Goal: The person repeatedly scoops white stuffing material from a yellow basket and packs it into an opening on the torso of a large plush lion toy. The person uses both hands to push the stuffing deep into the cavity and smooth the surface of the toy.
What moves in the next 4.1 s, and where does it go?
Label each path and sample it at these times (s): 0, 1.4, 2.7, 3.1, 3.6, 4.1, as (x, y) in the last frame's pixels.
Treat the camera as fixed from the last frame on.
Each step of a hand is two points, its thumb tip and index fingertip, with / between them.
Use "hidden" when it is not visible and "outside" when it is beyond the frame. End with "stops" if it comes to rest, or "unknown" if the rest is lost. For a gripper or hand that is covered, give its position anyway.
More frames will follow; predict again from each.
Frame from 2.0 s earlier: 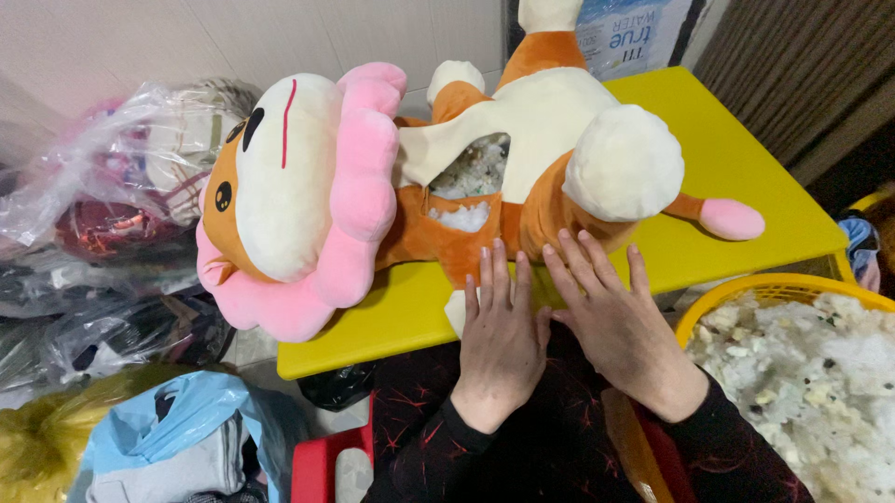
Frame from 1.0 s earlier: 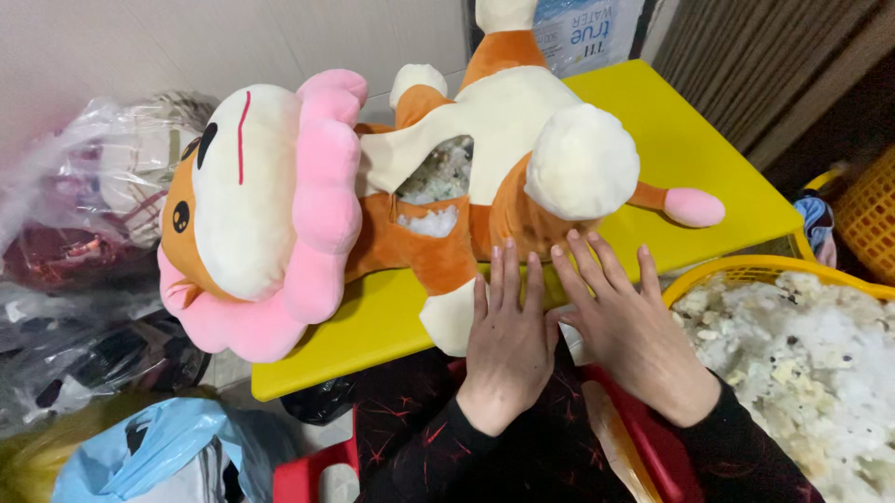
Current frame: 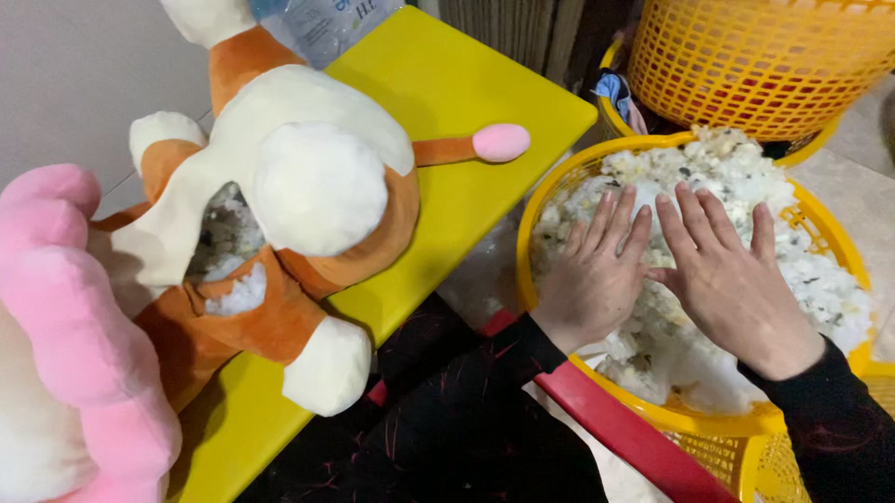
clump of white stuffing: hidden (717, 261) (187, 229) (235, 221) hidden hidden
left hand: (640, 267)/(643, 210) (675, 266)/(690, 236) (208, 257)/(148, 209) (238, 254)/(238, 255) (212, 292)/(200, 263) (568, 271)/(574, 241)
right hand: (651, 275)/(667, 201) (718, 289)/(741, 211) (207, 243)/(185, 224) (254, 232)/(265, 233) (419, 353)/(392, 309) (715, 279)/(732, 214)

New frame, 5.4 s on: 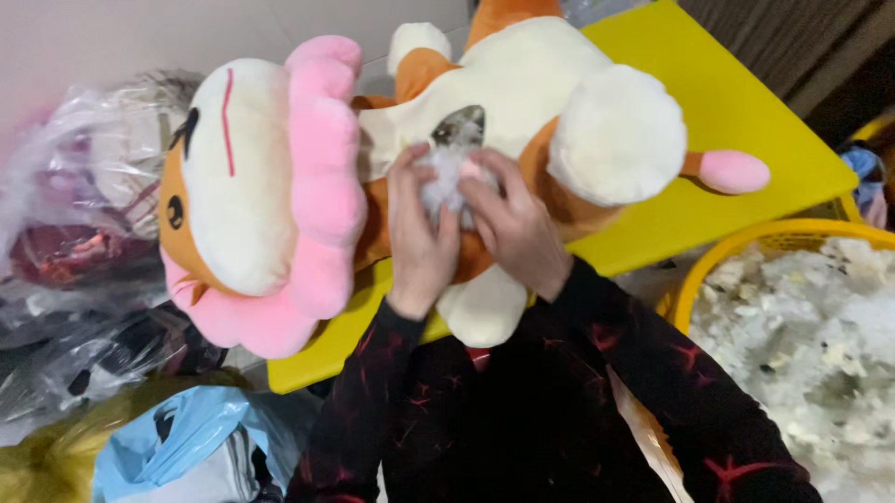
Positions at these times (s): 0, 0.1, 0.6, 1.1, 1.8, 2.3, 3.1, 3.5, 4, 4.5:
clump of white stuffing: (450, 182) (429, 149) (443, 148) (448, 165) (448, 165) (448, 165) hidden hidden hidden hidden
clump of white stuffing: hidden hidden hidden hidden (882, 313) (868, 346) (450, 146) (450, 145) hidden hidden
left hand: (445, 203)/(434, 169) (437, 184)/(428, 143) (458, 185)/(458, 184) (786, 370)/(817, 340) (880, 365)/(860, 269) (867, 345)/(864, 323) (450, 181)/(456, 163) (433, 176)/(432, 155) (413, 196)/(416, 159) (634, 297)/(654, 256)
right hand: (478, 207)/(465, 183) (463, 170)/(443, 136) (476, 181)/(455, 161) outside outside (854, 392)/outside (468, 169)/(456, 152) (468, 170)/(449, 150) (487, 190)/(469, 152) (689, 299)/(683, 258)

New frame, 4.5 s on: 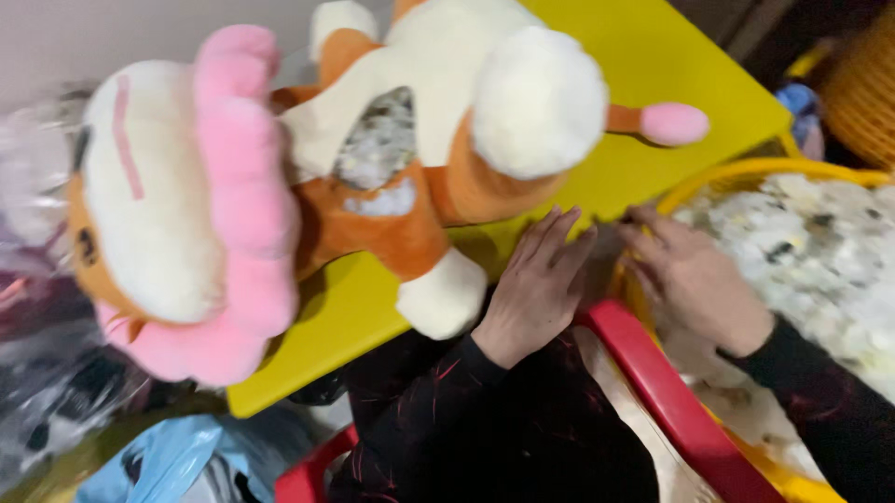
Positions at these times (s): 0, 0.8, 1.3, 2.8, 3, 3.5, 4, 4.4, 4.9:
clump of white stuffing: hidden (811, 288) (647, 287) (374, 140) (378, 131) hidden hidden hidden hidden
clump of white stuffing: hidden hidden hidden hidden hidden hidden (827, 305) (857, 285) (851, 291)
left hand: (578, 274)/(591, 231) (802, 314)/(788, 248) (642, 310)/(645, 251) (378, 158)/(359, 144) (366, 153)/(346, 125) (604, 262)/(618, 228) (740, 298)/(755, 260) (825, 315)/(814, 248) (840, 313)/(827, 273)
right hand: (634, 266)/(622, 227) (819, 299)/(838, 272) (651, 319)/(656, 278) (409, 142)/(397, 139) (404, 131)/(384, 121) (725, 277)/(711, 233) (830, 330)/(843, 287) (853, 327)/(881, 281) (831, 339)/outside

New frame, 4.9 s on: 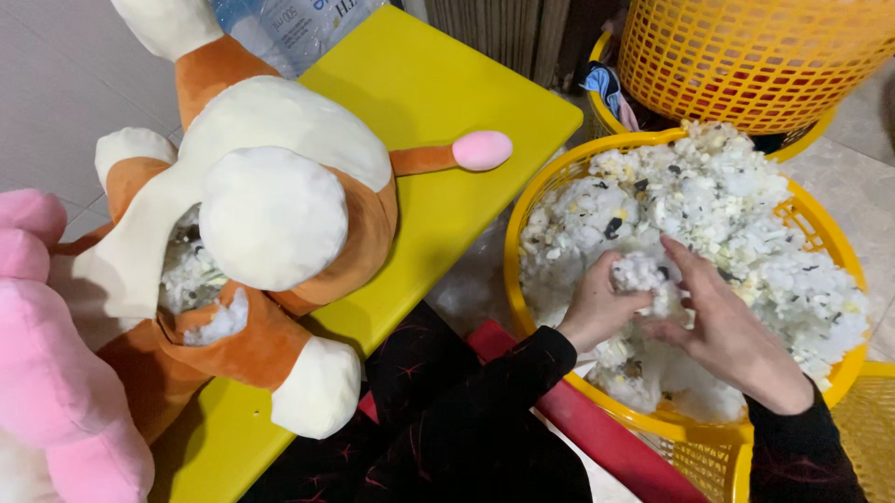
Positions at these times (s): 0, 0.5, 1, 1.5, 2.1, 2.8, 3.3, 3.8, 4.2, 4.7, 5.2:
clump of white stuffing: (645, 279) (605, 270) (180, 321) (157, 259) (186, 250) (184, 260) (184, 260) (184, 260) (184, 260) hidden hidden
clump of white stuffing: hidden hidden hidden hidden hidden hidden (601, 219) (672, 248) (316, 351) (157, 250) (180, 244)
left hand: (655, 292)/(640, 256) (596, 304)/(580, 267) (193, 335)/(180, 306) (209, 310)/(167, 274) (216, 284)/(188, 266) (500, 343)/(510, 317) (553, 311)/(562, 285) (620, 289)/(592, 221) (331, 383)/(301, 325) (194, 297)/(158, 268) (257, 269)/(233, 245)
right hand: (647, 324)/(672, 233) (645, 334)/(632, 255) (193, 360)/(131, 341) (184, 264)/(120, 237) (220, 292)/(178, 274) (654, 254)/(675, 183) (597, 230)/(598, 208) (676, 257)/(664, 229) (333, 355)/(304, 325) (201, 269)/(166, 255) (200, 247)/(195, 242)

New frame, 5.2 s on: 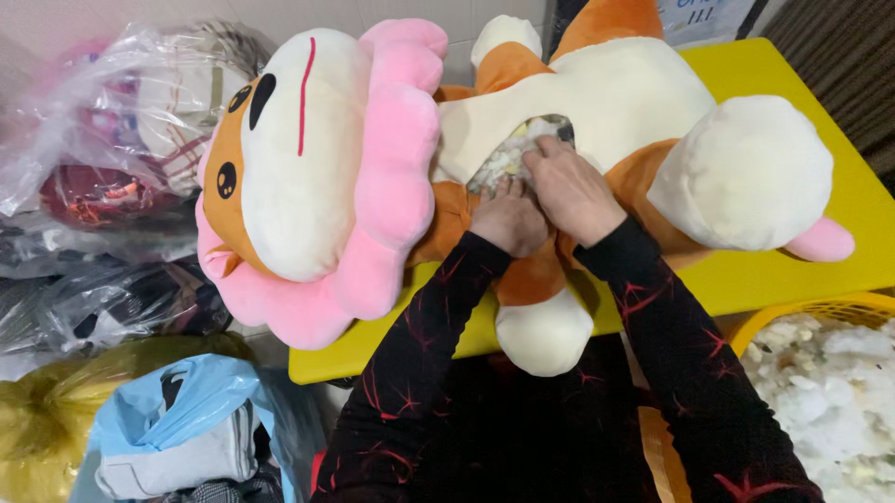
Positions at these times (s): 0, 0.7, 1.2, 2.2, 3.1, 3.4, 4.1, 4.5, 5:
clump of white stuffing: hidden hidden outside outside (521, 185) (500, 157) (513, 154) (526, 163) (526, 163)
left hand: (544, 219)/(531, 186) (697, 345)/(720, 319) outside outside (520, 193)/(509, 150) (495, 204)/(486, 150) (540, 188)/(497, 158) (536, 233)/(527, 191) (863, 450)/(889, 431)
right hand: (540, 176)/(537, 169) outside outside outside (539, 189)/(528, 154) (534, 167)/(526, 141) (554, 161)/(529, 134) (611, 310)/(588, 270) (894, 408)/outside

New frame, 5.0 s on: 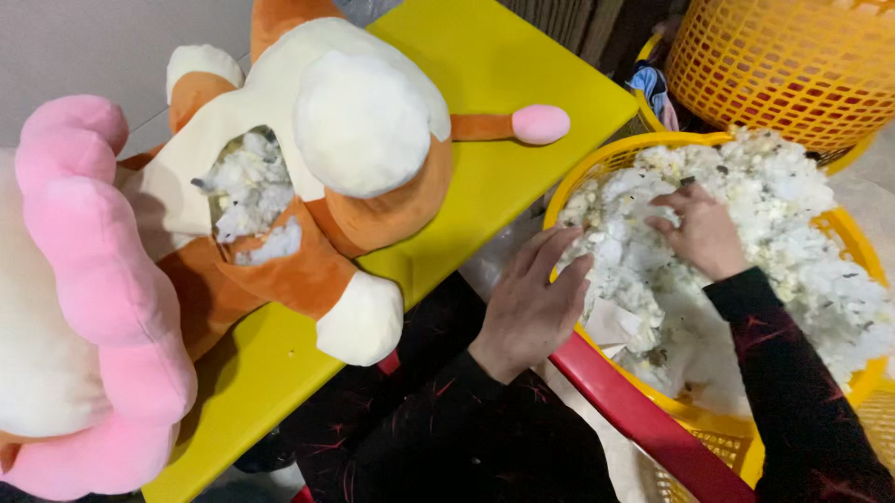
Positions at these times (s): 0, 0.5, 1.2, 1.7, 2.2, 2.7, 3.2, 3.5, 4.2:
clump of white stuffing: (654, 217) (655, 209) (530, 266) (217, 194) (217, 190) (220, 197) (223, 169) (247, 170) (239, 208)
left hand: (583, 283)/(588, 259) (593, 268)/(595, 239) (513, 291)/(511, 246) (238, 233)/(162, 186) (264, 220)/(258, 203) (230, 252)/(232, 224) (282, 213)/(253, 180) (255, 218)/(242, 190) (274, 308)/(220, 264)
right hand: (644, 219)/(649, 199) (653, 216)/(659, 200) (556, 274)/(549, 253) (266, 196)/(227, 148) (282, 207)/(217, 153) (286, 199)/(245, 167) (287, 215)/(245, 187) (303, 216)/(271, 192) (299, 288)/(304, 259)

